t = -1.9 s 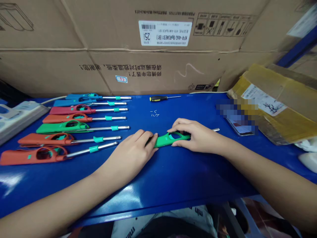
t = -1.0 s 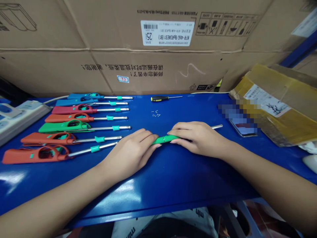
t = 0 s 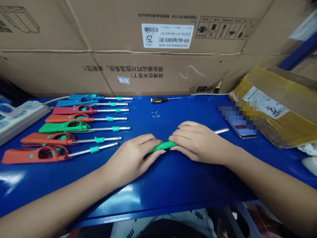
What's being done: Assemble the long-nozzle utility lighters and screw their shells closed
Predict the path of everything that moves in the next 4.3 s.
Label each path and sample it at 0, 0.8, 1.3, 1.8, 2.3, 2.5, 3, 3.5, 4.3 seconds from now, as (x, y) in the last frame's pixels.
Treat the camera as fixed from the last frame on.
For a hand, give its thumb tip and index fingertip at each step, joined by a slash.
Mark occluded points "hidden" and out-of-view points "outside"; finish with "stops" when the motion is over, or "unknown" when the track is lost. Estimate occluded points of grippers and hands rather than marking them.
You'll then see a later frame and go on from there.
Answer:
green long-nozzle lighter: (171, 144) (173, 137) (174, 138) (174, 142) (174, 148) (173, 138) (173, 134) stops
left hand: (162, 152)/(167, 146) (159, 138)/(162, 131) (159, 148)/(166, 135) (160, 153)/(164, 140) (162, 156)/(167, 150) (156, 146)/(160, 139) (153, 142)/(157, 133) (155, 141)/(158, 134) (151, 127)/(159, 136)
right hand: (173, 148)/(170, 143) (177, 142)/(171, 134) (176, 146)/(167, 133) (175, 149)/(169, 140) (172, 156)/(169, 149) (177, 142)/(171, 134) (180, 137)/(176, 132) (180, 136)/(175, 131) (181, 127)/(180, 128)

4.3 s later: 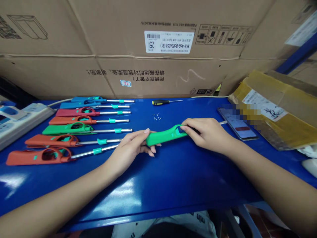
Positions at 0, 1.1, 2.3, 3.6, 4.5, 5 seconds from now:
green long-nozzle lighter: (174, 134) (178, 142) (176, 145) (173, 148) stops
small silver screw: hidden hidden hidden hidden (152, 154) (156, 145)
left hand: (154, 129)/(161, 137) (165, 147)/(163, 137) (159, 154)/(162, 143) (164, 159)/(163, 146) (156, 159)/(158, 147) (160, 146)/(157, 146)
right hand: (183, 129)/(181, 130) (176, 149)/(178, 145) (162, 118)/(161, 119) (161, 152)/(162, 154) (162, 157)/(161, 150) (160, 155)/(161, 151)

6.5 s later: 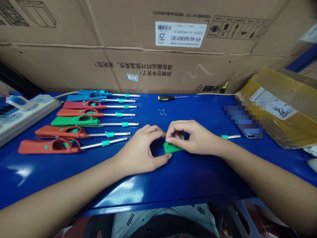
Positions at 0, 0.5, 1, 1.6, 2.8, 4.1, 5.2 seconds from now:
green long-nozzle lighter: (178, 147) (182, 143) (182, 144) (184, 146) (189, 145) (186, 144) (185, 145)
black and yellow screwdriver: (170, 98) (170, 98) (170, 98) (170, 98) (170, 98) (188, 115) (186, 117)
small silver screw: (166, 141) hidden hidden hidden hidden hidden (170, 146)
right hand: (168, 141)/(168, 142) (169, 146)/(169, 148) (171, 147)/(171, 151) (173, 149)/(170, 151) (177, 103)/(173, 96) (178, 127)/(202, 100) (177, 130)/(199, 105)

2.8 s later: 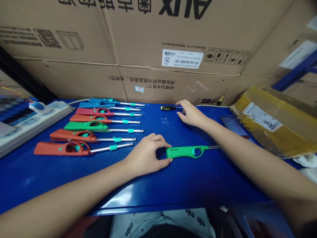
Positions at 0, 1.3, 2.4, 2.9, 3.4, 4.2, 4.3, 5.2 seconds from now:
black and yellow screwdriver: (171, 108) (187, 126) (185, 128) (195, 124) (198, 121) (200, 122) (200, 124) (204, 123)
small silver screw: hidden hidden (172, 153) (175, 149) (174, 148) (175, 148) (175, 148) (174, 145)
left hand: (172, 160)/(174, 150) (173, 158)/(175, 148) (173, 159)/(175, 149) (176, 154)/(177, 150) (175, 151)/(177, 151) (176, 151)/(177, 152) (175, 152)/(176, 153) (174, 148)/(175, 149)
right hand: (178, 113)/(175, 107) (181, 135)/(200, 115) (180, 137)/(198, 118) (192, 125)/(214, 110) (195, 120)/(221, 105) (194, 122)/(221, 109) (193, 124)/(221, 111) (203, 118)/(223, 110)

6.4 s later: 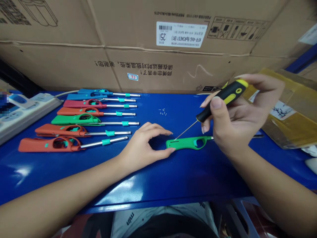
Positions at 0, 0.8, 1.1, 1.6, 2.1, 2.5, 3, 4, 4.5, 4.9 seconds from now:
black and yellow screwdriver: (203, 113) (193, 118) (192, 119) (189, 121) (189, 121) (194, 124) (194, 122) (186, 122) (187, 123) (183, 126)
small silver screw: (171, 139) (171, 144) (171, 145) (172, 148) (173, 148) (174, 148) (174, 148) hidden hidden hidden
left hand: (174, 151)/(174, 136) (173, 154)/(174, 142) (174, 154)/(175, 141) (175, 155)/(175, 143) stops

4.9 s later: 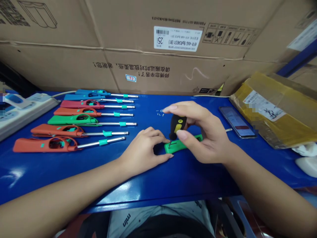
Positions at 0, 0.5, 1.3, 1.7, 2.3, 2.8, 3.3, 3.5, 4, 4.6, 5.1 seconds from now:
green long-nozzle lighter: (182, 145) (184, 144) (184, 144) (184, 144) (182, 145) (188, 140) (181, 146) (181, 145) (183, 142) (183, 148) (182, 146)
black and yellow screwdriver: (177, 126) (183, 126) (186, 125) (185, 127) (176, 128) (179, 129) (177, 130) (181, 127) (181, 121) (181, 127) (179, 128)
right hand: (176, 137)/(170, 116) (181, 134)/(177, 114) (178, 136)/(177, 112) (180, 134)/(174, 119) (175, 137)/(166, 118) (169, 142)/(173, 119) (175, 138)/(164, 120) (176, 136)/(168, 120) (176, 130)/(173, 106) (176, 135)/(170, 117) (178, 137)/(173, 120)

